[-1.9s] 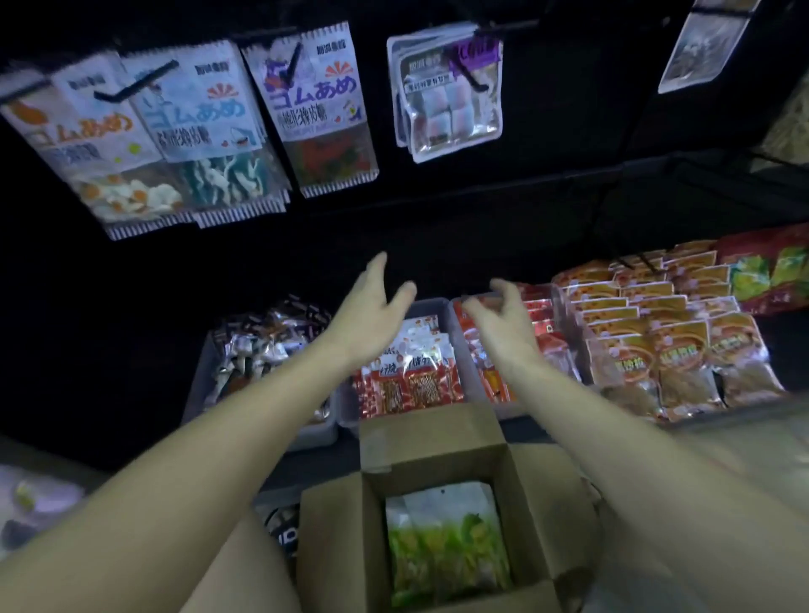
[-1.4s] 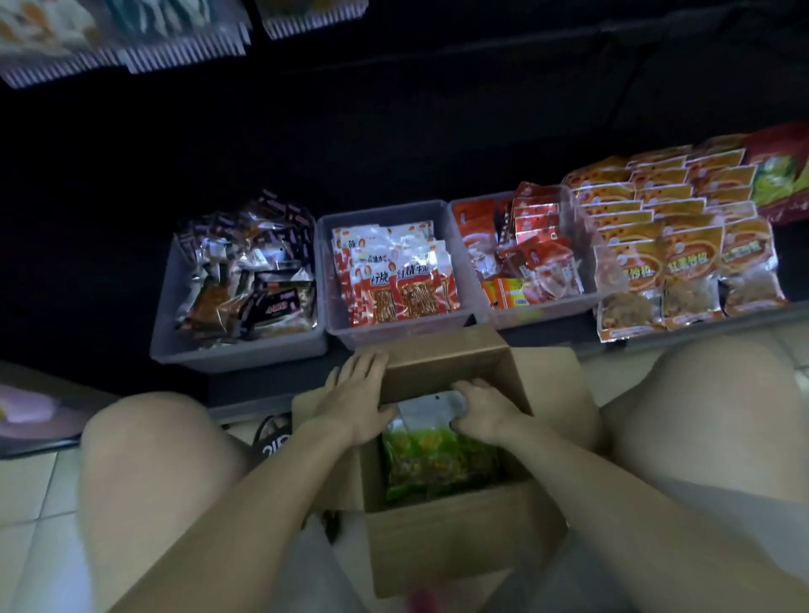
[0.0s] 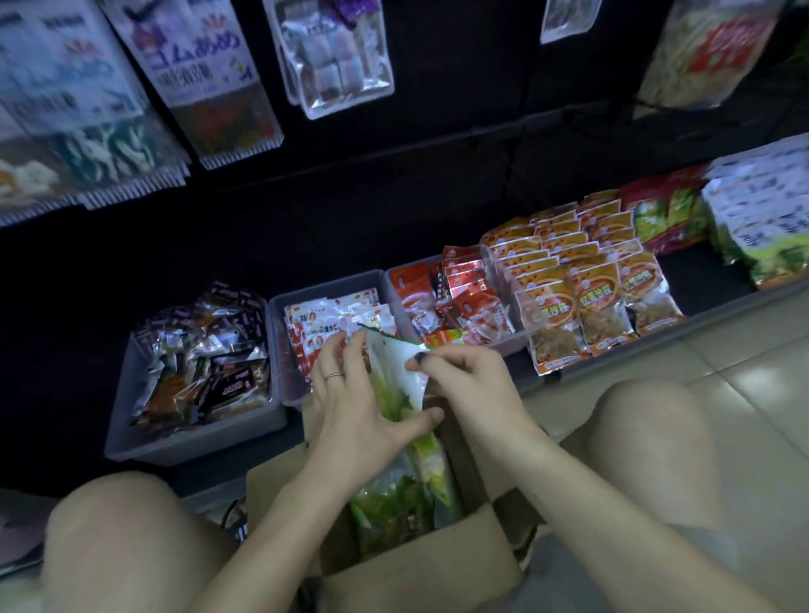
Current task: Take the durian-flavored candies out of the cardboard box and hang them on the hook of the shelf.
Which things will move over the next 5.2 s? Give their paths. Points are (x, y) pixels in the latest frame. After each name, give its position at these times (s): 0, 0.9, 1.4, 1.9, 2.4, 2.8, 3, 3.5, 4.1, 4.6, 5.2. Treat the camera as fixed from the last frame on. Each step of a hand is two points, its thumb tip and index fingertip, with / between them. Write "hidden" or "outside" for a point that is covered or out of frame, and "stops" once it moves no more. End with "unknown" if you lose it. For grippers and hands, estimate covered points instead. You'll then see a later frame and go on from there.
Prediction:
green durian candy bag: (411, 417) (541, 77) (539, 44) (513, 50) (461, 22) (436, 21) (435, 20) (431, 56) stops
green durian candy bag: hidden hidden hidden hidden hidden hidden hidden (431, 464) (433, 473) (424, 475) (413, 366)
left hand: (441, 411)/(363, 332) (471, 52)/(478, 92) outside/(460, 60) outside/(444, 70) (414, 41)/(409, 89) (402, 55)/(389, 100) (404, 108)/(369, 146) (377, 401)/(361, 371) (343, 471)/(343, 411) (346, 480)/(344, 413) (408, 369)/(396, 331)
right hand: (413, 361)/(409, 376) (546, 99)/(541, 112) (564, 51)/(564, 52) (540, 52)/(543, 54) (492, 34)/(488, 35) (464, 37)/(461, 40) (467, 86)/(495, 80) (384, 354)/(391, 350) (425, 507)/(421, 470) (443, 477)/(444, 473) (449, 327)/(422, 306)

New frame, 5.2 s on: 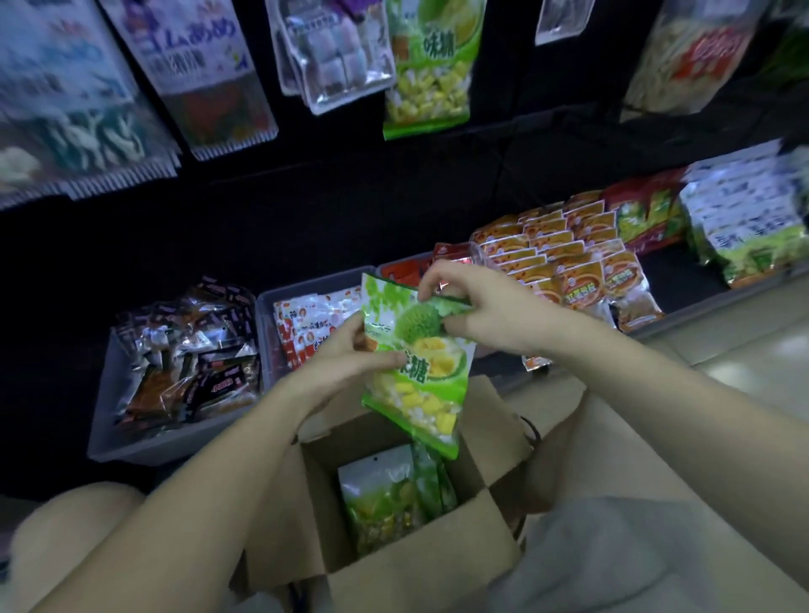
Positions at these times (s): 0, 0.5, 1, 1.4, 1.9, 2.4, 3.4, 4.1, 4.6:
green durian candy bag: (415, 363) (472, 205) (531, 56) (517, 57) (472, 23) (442, 19) hidden hidden hidden
green durian candy bag: (434, 480) (434, 480) (434, 480) (434, 480) hidden hidden hidden (410, 450) (416, 447)
left hand: (406, 365)/(393, 328) (445, 177)/(446, 172) outside/(418, 27) (475, 15)/(408, 43) (429, 43)/(399, 78) (411, 115)/(371, 136) (325, 440)/(328, 436) (330, 433)/(332, 430) (331, 431)/(334, 425)
right hand: (450, 324)/(424, 303) (483, 184)/(480, 188) (548, 13)/(546, 34) (529, 15)/(527, 37) (484, 1)/(487, 11) (474, 24)/(484, 56) (392, 477)/(387, 432) (402, 482)/(404, 467) (410, 464)/(411, 456)

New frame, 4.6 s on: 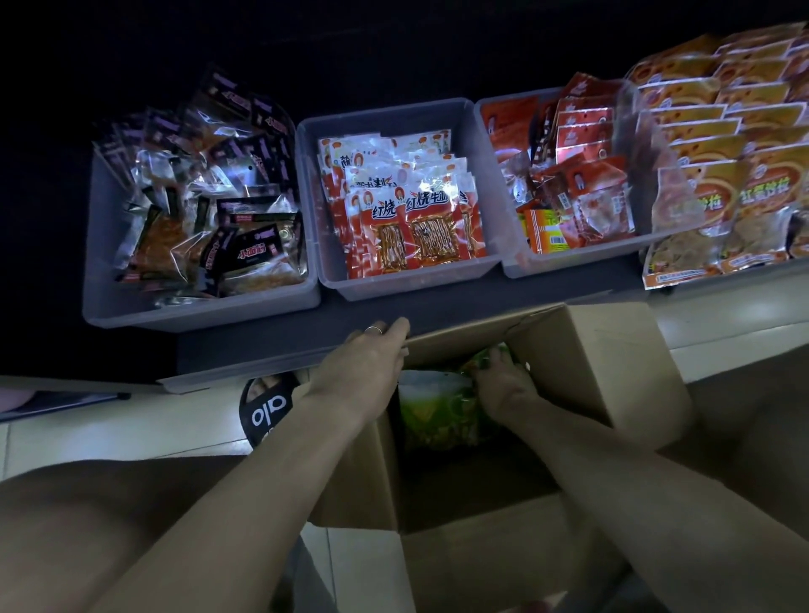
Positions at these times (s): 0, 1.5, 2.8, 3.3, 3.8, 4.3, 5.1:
green durian candy bag: (439, 411) (439, 411) outside outside outside (793, 129) hidden
left hand: (402, 346)/(405, 337) (402, 343)/(401, 338) outside outside outside unknown
right hand: (475, 380)/(474, 368) (473, 399)/(481, 392) outside unknown

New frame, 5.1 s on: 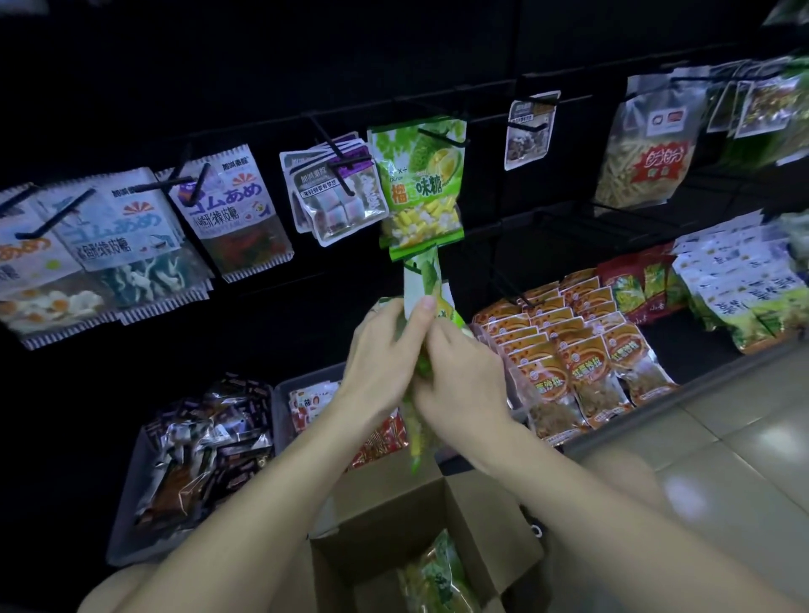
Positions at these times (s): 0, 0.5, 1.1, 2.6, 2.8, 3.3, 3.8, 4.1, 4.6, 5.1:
green durian candy bag: (427, 335) (451, 313) (479, 230) (480, 192) (478, 199) (460, 196) (436, 187) (429, 182) (429, 185) (420, 134)
green durian candy bag: (386, 316) hidden hidden hidden hidden hidden (399, 285) (400, 279) (393, 303) (400, 330)
left hand: (430, 298)/(418, 339) (410, 258)/(401, 294) (420, 181)/(420, 212) (425, 150)/(417, 183) (425, 159)/(416, 191) (415, 156)/(401, 195) (403, 178)/(391, 218) (396, 174)/(393, 223) (385, 205)/(388, 268) (347, 222)/(375, 275)
right hand: (416, 367)/(421, 330) (461, 299)/(484, 273) (502, 192)/(510, 223) (506, 167)/(515, 180) (503, 174)/(512, 188) (480, 164)/(488, 185) (461, 163)/(478, 175) (448, 152)/(461, 162) (459, 199)/(478, 209) (423, 305)/(418, 311)

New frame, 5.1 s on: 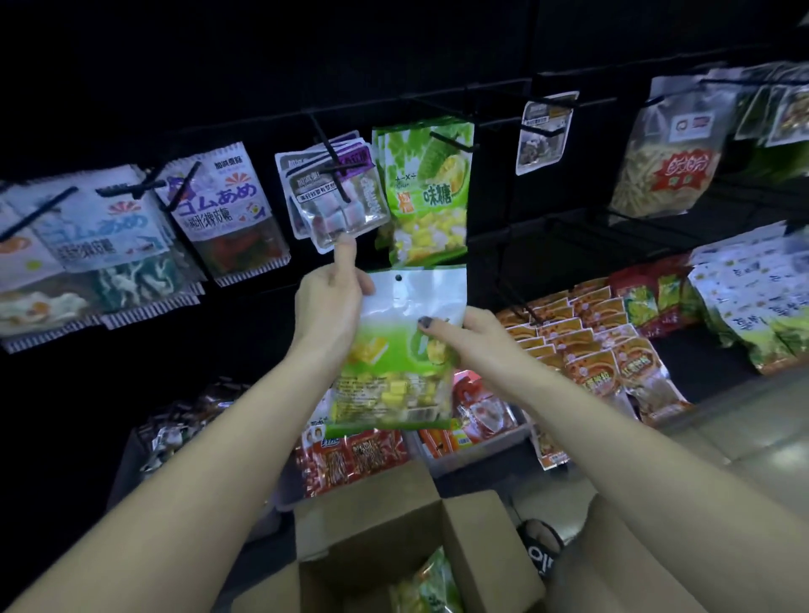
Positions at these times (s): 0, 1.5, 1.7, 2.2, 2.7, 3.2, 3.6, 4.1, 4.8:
green durian candy bag: (396, 350) (502, 228) (503, 221) (497, 211) (449, 187) (432, 190) (410, 135) stops
green durian candy bag: (427, 585) (427, 585) (427, 585) (427, 585) (427, 585) (427, 585) (427, 585) (390, 600) outside
left hand: (341, 231)/(370, 288) (472, 154)/(413, 183) (463, 159)/(403, 183) (459, 154)/(407, 177) (413, 168)/(398, 194) (389, 209)/(375, 224) (365, 403)/(357, 406) (343, 555)/(347, 516) (337, 543)/(340, 539)
right hand: (422, 321)/(416, 327) (509, 207)/(523, 223) (514, 200)/(527, 216) (516, 188)/(521, 204) (464, 172)/(476, 190) (468, 202)/(489, 214) (431, 374)/(442, 370) (391, 603)/(384, 570) (425, 578)/(424, 560)

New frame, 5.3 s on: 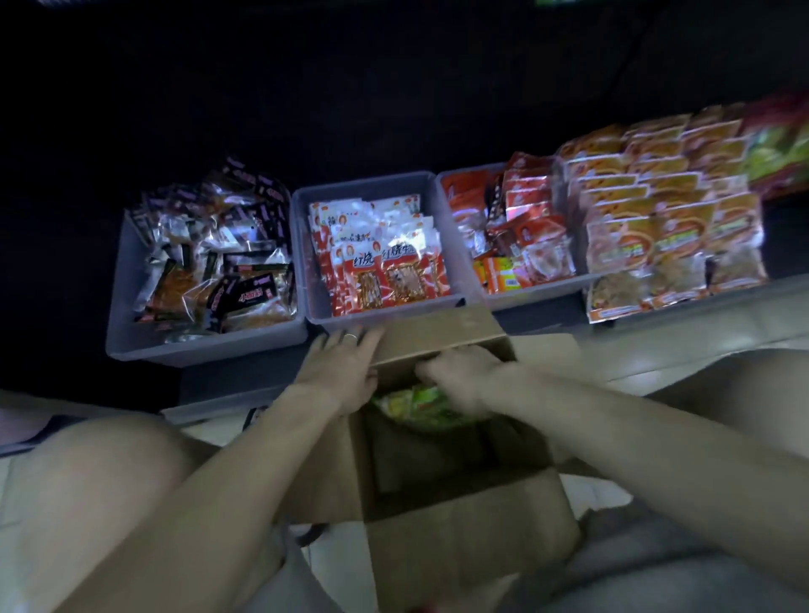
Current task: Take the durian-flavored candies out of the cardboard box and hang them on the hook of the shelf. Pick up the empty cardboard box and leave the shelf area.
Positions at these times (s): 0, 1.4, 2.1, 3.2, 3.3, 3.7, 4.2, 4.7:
open cardboard box: (442, 455) (442, 455) (442, 455) (442, 455) (442, 455) (445, 453) (387, 487) (130, 610)
green durian candy bag: (423, 406) outside outside outside stops
left hand: (380, 376)/(384, 324) outside outside outside/(506, 30) (485, 145)/(440, 143) (372, 415)/(297, 387) (282, 443)/(270, 453) outside
right hand: (446, 392)/(429, 385) outside outside outside/(735, 16) (623, 117)/(649, 137) (484, 390)/(531, 348) (471, 407)/(472, 403) (285, 421)/(285, 416)

